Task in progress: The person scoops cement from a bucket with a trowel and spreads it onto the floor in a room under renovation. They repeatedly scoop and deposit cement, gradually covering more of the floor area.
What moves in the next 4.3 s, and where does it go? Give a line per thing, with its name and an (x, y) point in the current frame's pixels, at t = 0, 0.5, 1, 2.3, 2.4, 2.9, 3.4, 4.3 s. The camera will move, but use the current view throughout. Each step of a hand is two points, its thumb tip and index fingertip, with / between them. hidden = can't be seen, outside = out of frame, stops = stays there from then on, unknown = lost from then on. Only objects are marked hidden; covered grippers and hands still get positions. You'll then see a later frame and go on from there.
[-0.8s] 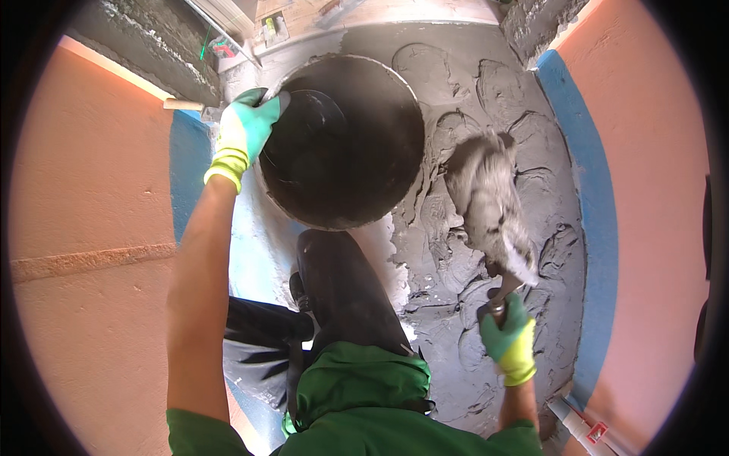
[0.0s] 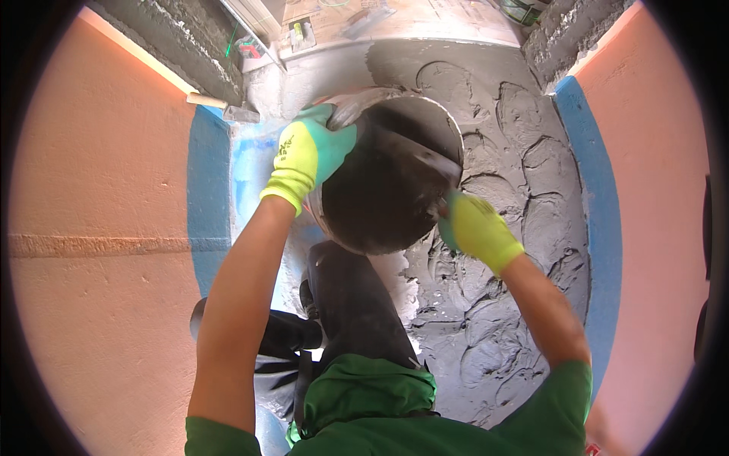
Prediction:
white and orange cement bucket: (382, 171) (377, 173) (382, 175) (385, 183) (385, 183) (372, 145) (386, 144) (379, 176)
long-bladed trowel with wooden handle: (426, 171) (381, 174) (398, 167) (348, 231) (353, 231) (442, 266) (455, 336) (440, 169)
left hand: (350, 128)/(336, 120) (364, 151)/(347, 135) (367, 158)/(352, 134) (342, 170)/(336, 146) (345, 160)/(336, 142) (325, 96)/(316, 96) (359, 81)/(342, 87) (391, 144)/(376, 134)
right hand: (445, 218)/(450, 213) (387, 204)/(385, 200) (387, 184)/(387, 181) (325, 206)/(322, 208) (332, 206)/(330, 210) (436, 286)/(439, 283) (441, 360)/(444, 364) (443, 214)/(447, 207)

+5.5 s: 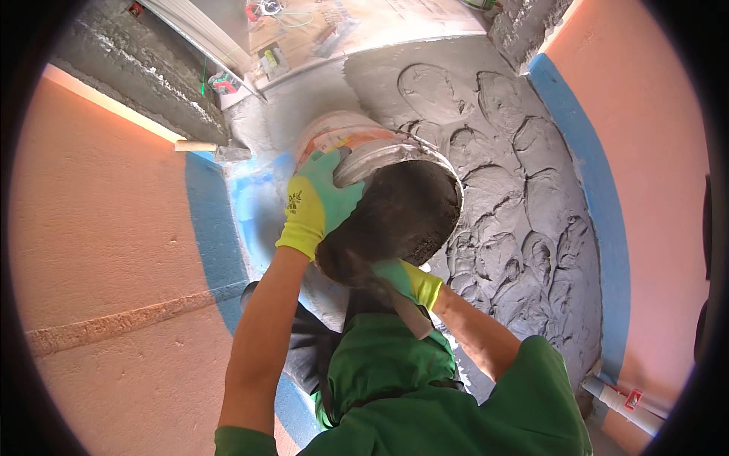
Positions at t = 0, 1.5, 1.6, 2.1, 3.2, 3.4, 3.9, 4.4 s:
white and orange cement bucket: (380, 199) (374, 190) (372, 189) (372, 194) (365, 165) (370, 163) (361, 183) (348, 181)
long-bladed trowel with wooden handle: (379, 285) (367, 238) (367, 239) (340, 235) (541, 257) (565, 213) (376, 180) (327, 167)
left hand: (355, 184)/(343, 151) (333, 181)/(320, 150) (328, 180)/(315, 151) (317, 188)/(306, 167) (303, 140)/(302, 140) (319, 130)/(311, 135) (307, 146)/(305, 134) (285, 155)/(285, 146)
right hand: (370, 269)/(365, 277) (352, 226)/(351, 228) (350, 226)/(350, 229) (326, 206)/(317, 212) (516, 276)/(515, 277) (541, 237)/(535, 242) (363, 211)/(366, 199) (312, 173)/(315, 171)

